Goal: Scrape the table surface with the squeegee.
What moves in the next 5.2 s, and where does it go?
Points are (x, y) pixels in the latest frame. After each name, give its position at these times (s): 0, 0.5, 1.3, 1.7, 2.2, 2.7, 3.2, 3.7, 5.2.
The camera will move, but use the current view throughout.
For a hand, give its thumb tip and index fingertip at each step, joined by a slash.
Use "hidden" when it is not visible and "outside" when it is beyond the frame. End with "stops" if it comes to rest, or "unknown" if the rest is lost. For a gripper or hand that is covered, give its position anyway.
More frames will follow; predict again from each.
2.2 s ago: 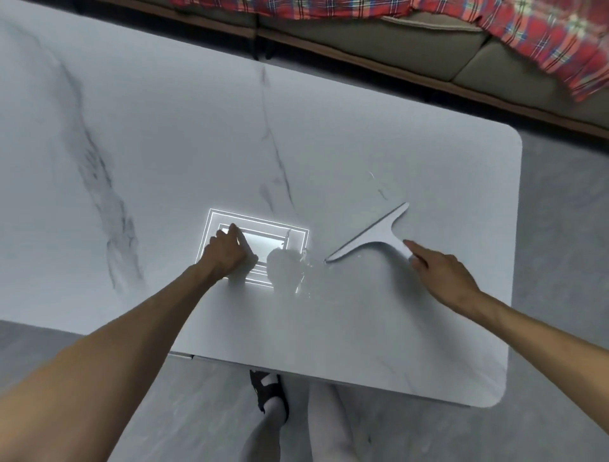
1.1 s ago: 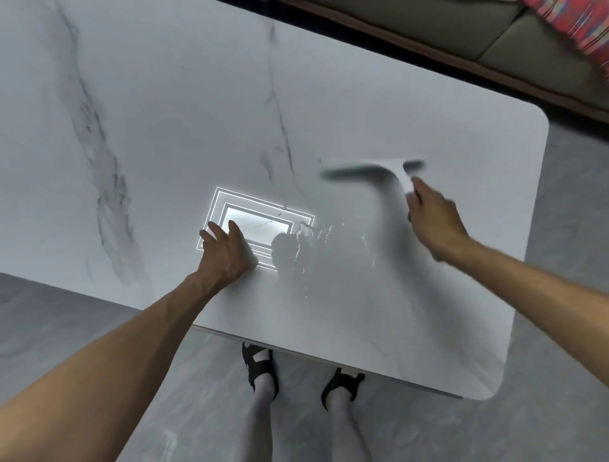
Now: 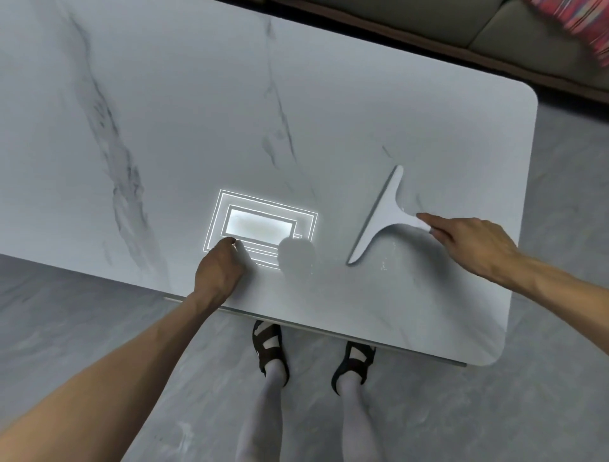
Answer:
white squeegee: (390, 214) (211, 268) (200, 268) (231, 255) (349, 279) (341, 308) (446, 290) (412, 316) (479, 240)
left hand: (234, 254)/(231, 245) (180, 277)/(172, 256) (158, 281)/(150, 262) (173, 284)/(175, 259) (228, 285)/(233, 269) (288, 311)/(283, 282) (341, 321)/(325, 288) (339, 322)/(326, 293) (367, 289)/(353, 272)
right hand: (429, 225)/(413, 211) (242, 268)/(229, 256) (238, 271)/(227, 259) (270, 260)/(258, 250) (383, 294)/(369, 277) (380, 313)/(364, 300) (485, 295)/(464, 281) (450, 312)/(429, 303) (523, 246)/(504, 234)

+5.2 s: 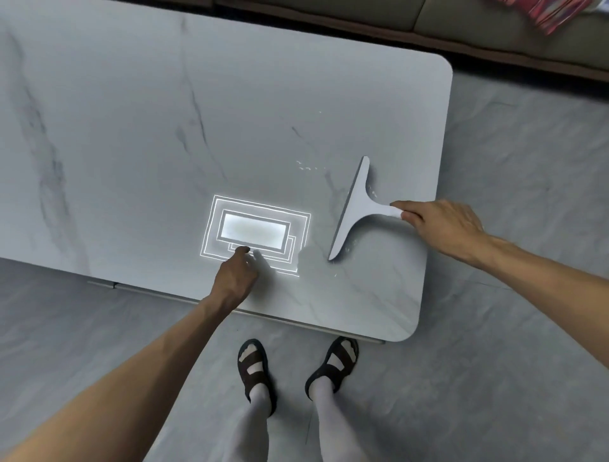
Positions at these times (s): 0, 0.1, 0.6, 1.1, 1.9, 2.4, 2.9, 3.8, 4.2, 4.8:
white squeegee: (364, 207) (349, 200) (252, 200) (363, 112) (374, 109) (390, 65) (430, 52) (413, 69) (268, 92) (281, 144)
left hand: (254, 260)/(248, 245) (251, 247)/(243, 232) (217, 190)/(214, 176) (275, 152)/(259, 117) (282, 149)/(262, 121) (281, 143)/(260, 119) (271, 137)/(262, 118) (273, 147)/(276, 136) (219, 150)/(224, 138) (209, 152)/(208, 154)
right hand: (402, 209)/(390, 199) (388, 203)/(373, 195) (287, 184)/(276, 184) (403, 118)/(393, 114) (398, 129)/(392, 112) (398, 96)/(401, 82) (434, 70)/(435, 59) (397, 88)/(415, 74) (300, 127)/(288, 102) (309, 163)/(304, 155)

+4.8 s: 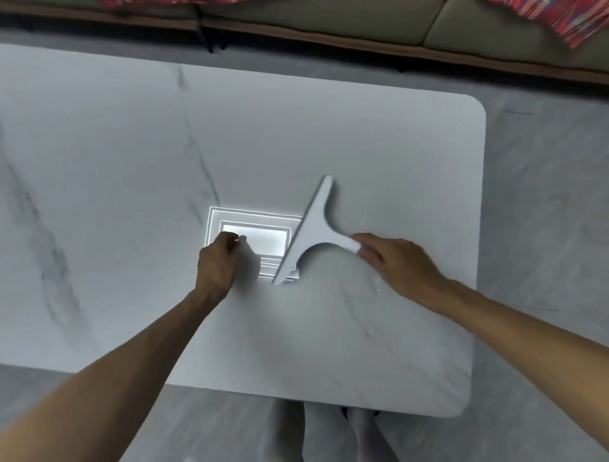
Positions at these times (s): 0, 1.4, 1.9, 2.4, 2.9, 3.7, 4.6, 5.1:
white squeegee: (317, 231) (475, 190) (482, 225) (456, 276) (436, 255) (287, 373) (424, 320) (294, 364)
left hand: (234, 241)/(231, 238) (344, 267)/(328, 245) unknown
right hand: (352, 254)/(343, 240) (482, 224)/(481, 205) (495, 249)/(484, 229) (478, 308)/(466, 287) (456, 287)/(441, 265) (324, 367)/(316, 356) (464, 331)/(447, 319) (331, 358)/(322, 349)

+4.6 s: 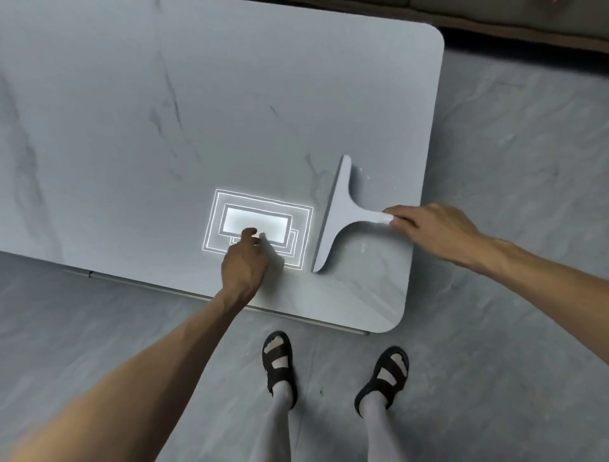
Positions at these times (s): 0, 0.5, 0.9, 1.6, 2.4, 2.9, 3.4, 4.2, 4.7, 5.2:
white squeegee: (348, 211) (221, 250) (359, 205) (368, 279) (372, 288) (448, 246) (466, 229) (341, 240) (466, 216) (321, 296)
left hand: (257, 241)/(247, 234) (195, 260)/(179, 245) (260, 263)/(255, 250) (300, 289)/(297, 265) (314, 278)/(308, 255) (339, 283)/(326, 254) (328, 264)/(317, 248) (285, 268)/(280, 248) (324, 268)/(304, 241) (258, 257)/(252, 244)
right hand: (383, 219)/(373, 214) (257, 245)/(253, 243) (403, 214)/(392, 209) (414, 269)/(405, 266) (406, 264)/(396, 262) (494, 223)/(481, 226) (512, 211)/(501, 215) (387, 226)/(374, 227) (517, 212)/(505, 215) (347, 274)/(344, 271)

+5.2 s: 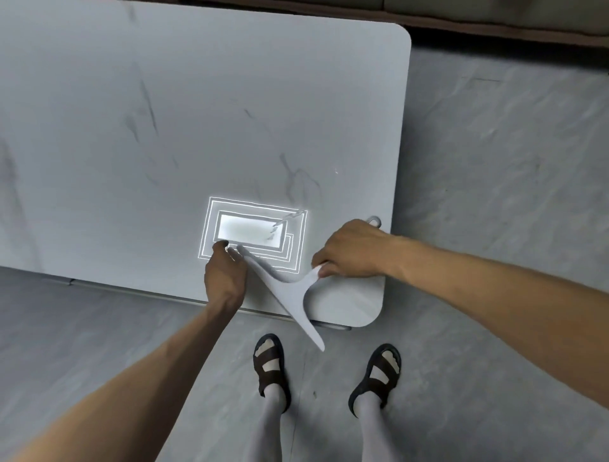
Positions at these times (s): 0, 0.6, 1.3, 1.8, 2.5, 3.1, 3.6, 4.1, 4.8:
white squeegee: (293, 291) (350, 179) (415, 75) (384, 150) (355, 251) (333, 246) (390, 230) (230, 264) (438, 160)
left hand: (231, 256)/(226, 244) (280, 229)/(273, 211) (319, 250)/(285, 185) (319, 252)/(286, 187) (265, 240)/(260, 227) (263, 269)/(257, 245) (263, 249)/(268, 242) (193, 262)/(185, 248) (381, 244)/(323, 209)
right hand: (316, 268)/(316, 266) (391, 173)/(388, 177) (424, 88)/(415, 100) (408, 187)/(403, 163) (392, 249)/(374, 234) (374, 247)/(357, 238) (423, 230)/(405, 226) (261, 250)/(250, 249) (486, 156)/(471, 159)

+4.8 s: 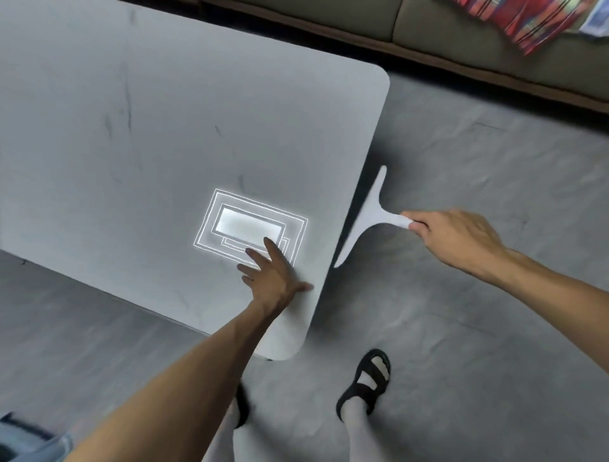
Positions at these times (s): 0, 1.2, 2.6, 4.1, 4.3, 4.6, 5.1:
white squeegee: (375, 214) (376, 170) (360, 253) (344, 176) (323, 209) (326, 303) (181, 406)
left hand: (312, 284)/(264, 238) (313, 285)/(271, 237) (269, 324)/(257, 297) unknown
right hand: (418, 220)/(408, 219) (399, 185)/(390, 191) (377, 244)/(363, 238) (357, 192)/(350, 182) (351, 230)/(334, 215) (367, 298)/(341, 288) (215, 439)/(216, 461)

